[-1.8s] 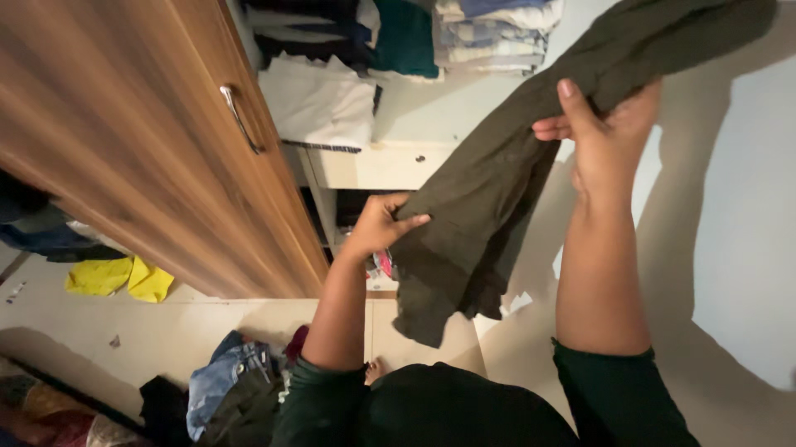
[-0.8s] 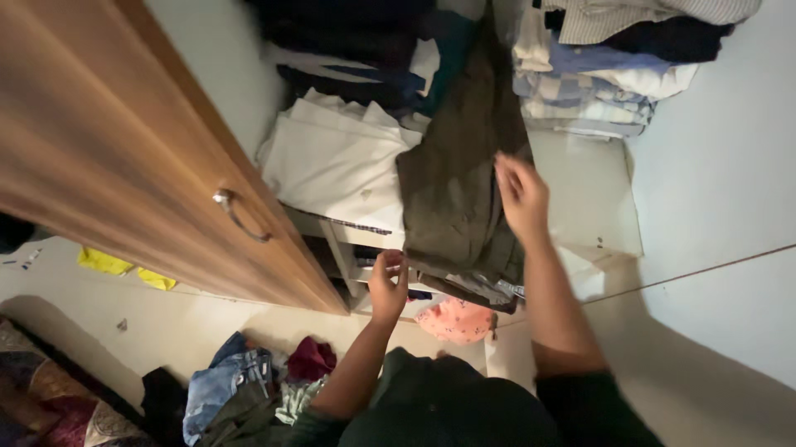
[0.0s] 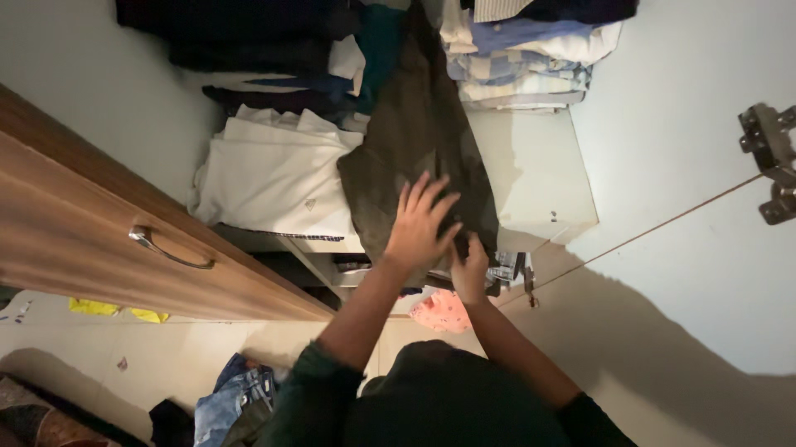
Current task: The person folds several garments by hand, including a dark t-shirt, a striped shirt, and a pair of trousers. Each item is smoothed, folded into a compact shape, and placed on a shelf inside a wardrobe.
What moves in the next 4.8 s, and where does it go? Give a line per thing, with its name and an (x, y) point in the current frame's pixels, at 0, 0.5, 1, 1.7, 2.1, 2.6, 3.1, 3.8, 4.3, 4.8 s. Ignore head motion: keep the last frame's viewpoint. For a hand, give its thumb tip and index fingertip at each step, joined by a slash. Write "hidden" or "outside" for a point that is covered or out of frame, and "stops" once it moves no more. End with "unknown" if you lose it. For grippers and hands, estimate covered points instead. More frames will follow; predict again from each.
plain olive green garment: (413, 149) (422, 177) (423, 163) (419, 178) (427, 181) (422, 179) (420, 176) (428, 219) (437, 208) (421, 150)
left hand: (455, 228)/(452, 196) (441, 189)/(432, 157) (372, 247)/(358, 241) (398, 279)/(385, 265) (397, 269)/(375, 255) (413, 275)/(402, 260) (432, 292)/(422, 268) (427, 316)/(439, 311) (431, 304)/(454, 298) (382, 225)/(439, 232)
right hand: (450, 241)/(463, 233) (490, 231)/(494, 242) (464, 261)/(479, 255) (448, 268)/(454, 260) (488, 253)/(484, 237) (455, 272)/(473, 256) (464, 278)/(493, 257) (466, 322)/(449, 305) (503, 302)/(512, 299) (452, 201)/(477, 164)

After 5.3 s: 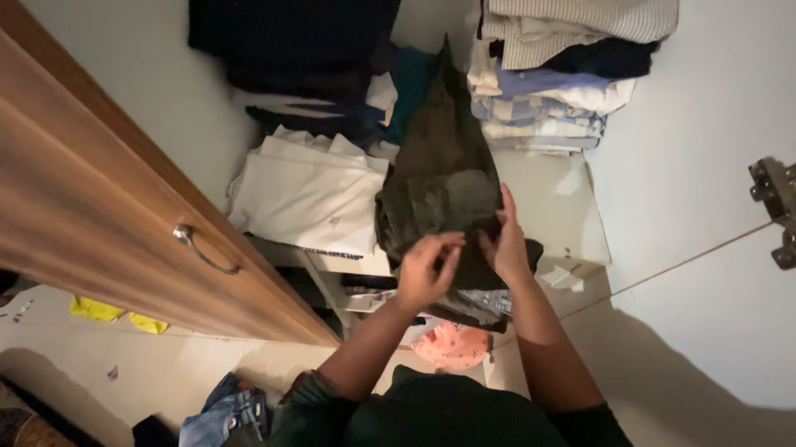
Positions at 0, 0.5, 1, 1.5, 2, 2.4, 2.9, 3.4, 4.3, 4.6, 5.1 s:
plain olive green garment: (444, 186) (455, 195) (454, 208) (473, 158) (460, 220) (463, 208) (457, 198) (465, 201) (457, 163) (465, 191) (452, 194)
left hand: (455, 246)/(457, 232) (440, 137)/(403, 121) (453, 150)/(446, 128) (460, 140)/(429, 97) (469, 181)/(452, 155) (453, 158)/(443, 138) (411, 159)/(406, 145) (473, 206)/(452, 171) (475, 193)/(474, 158) (460, 165)/(462, 144) (428, 259)/(412, 257)
right hand: (476, 234)/(502, 187) (498, 244)/(485, 219) (490, 130)/(461, 139) (474, 85)/(487, 7) (466, 146)/(453, 83) (483, 195)/(469, 168) (497, 186)/(471, 164) (454, 182)/(448, 164) (459, 91)/(471, 47) (479, 147)/(461, 125) (474, 163)/(470, 141)

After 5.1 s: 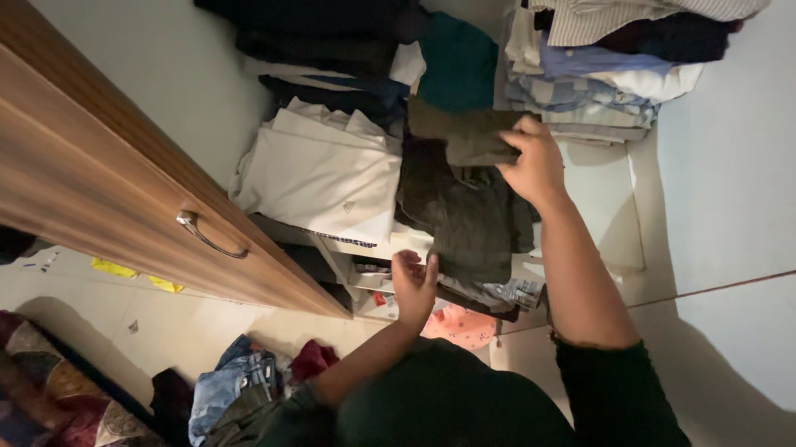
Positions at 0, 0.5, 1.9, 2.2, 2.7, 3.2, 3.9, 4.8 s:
left hand: (437, 257)/(420, 252) (454, 213)/(490, 218) (453, 236)/(436, 222) (464, 256)/(456, 225) (509, 186)/(512, 147) (452, 153)/(443, 132) (452, 146)/(448, 135) (440, 144)/(414, 126)
right hand: (498, 161)/(496, 135) (502, 151)/(504, 122) (504, 225)/(480, 187) (482, 230)/(476, 197) (496, 229)/(496, 203) (496, 167)/(510, 153) (525, 125)/(539, 122) (447, 174)/(466, 147)

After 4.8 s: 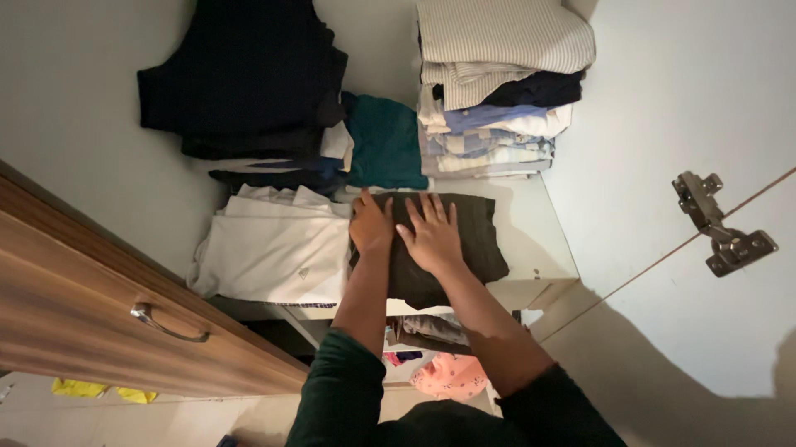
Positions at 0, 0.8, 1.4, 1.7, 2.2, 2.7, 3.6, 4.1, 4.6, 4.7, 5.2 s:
plain olive green garment: (435, 246) (441, 248) (495, 147) (526, 83) (465, 5) (471, 12) outside (481, 5) hidden hidden hidden
left hand: (391, 200)/(365, 190) (420, 262)/(407, 232) (479, 182)/(453, 130) (510, 121)/(492, 44) (418, 10)/outside (471, 17)/outside (454, 21)/(456, 8) (421, 167)/(412, 130) (327, 345)/(312, 319) (294, 391)/(262, 374) outside
right hand: (400, 225)/(411, 198) (471, 237)/(487, 208) (474, 224)/(535, 180) (551, 146)/(578, 118) (480, 55)/outside (473, 52)/(472, 13) (483, 35)/(492, 14) (418, 155)/(414, 134) (321, 327)/(316, 328) (296, 358)/(290, 365) outside

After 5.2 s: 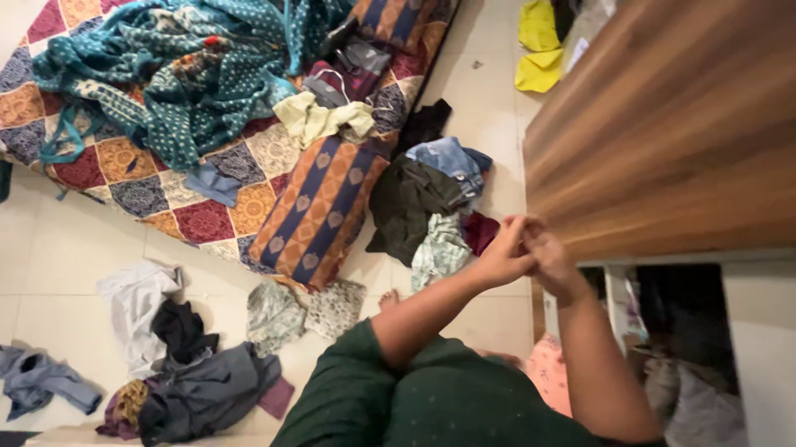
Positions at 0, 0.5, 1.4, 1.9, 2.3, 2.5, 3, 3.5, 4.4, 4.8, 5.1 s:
dark olive shirt with white stitching: (408, 205) (408, 205) (408, 205) (397, 189) (407, 188) (465, 171) (489, 163) (574, 286) outside outside (766, 441)
left hand: (532, 255)/(537, 219) (447, 247)/(446, 232) (393, 231)/(388, 222) (384, 236)/(374, 227) (417, 217)/(393, 192) (413, 187)/(407, 168) (516, 194)/(533, 168) (547, 283)/(571, 260) outside outside outside
right hand: (524, 229)/(508, 220) (462, 243)/(462, 237) (409, 208)/(406, 199) (396, 179)/(397, 178) (447, 184)/(441, 174) (539, 169)/(537, 152) (498, 205)/(549, 177) (656, 296)/(664, 291) outside outside outside

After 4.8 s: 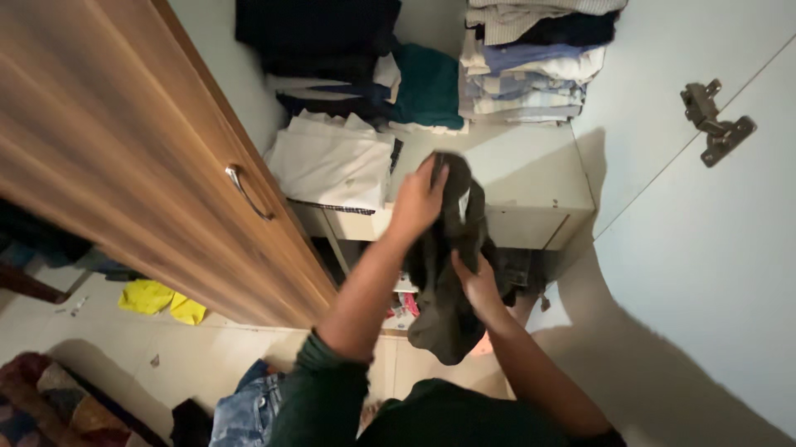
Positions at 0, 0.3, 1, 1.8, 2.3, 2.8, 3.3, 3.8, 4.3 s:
dark olive shirt with white stitching: (450, 261) (432, 242) (407, 239) (444, 213) (455, 238) (403, 237) (396, 231) (423, 277) (455, 235)
left hand: (446, 170)/(445, 159) (465, 156)/(475, 147) (437, 153)/(446, 145) (389, 114)/(391, 114) (434, 182)/(434, 170) (403, 144)/(415, 146) (367, 128)/(393, 139) (430, 204)/(433, 183) (468, 137)/(474, 127)
right hand: (455, 252)/(455, 252) (448, 265)/(455, 258) (450, 240)/(457, 217) (539, 167)/(538, 158) (540, 158)/(543, 146) (419, 281)/(414, 259) (433, 201)/(429, 190) (443, 205)/(448, 192) (475, 201)/(492, 175)

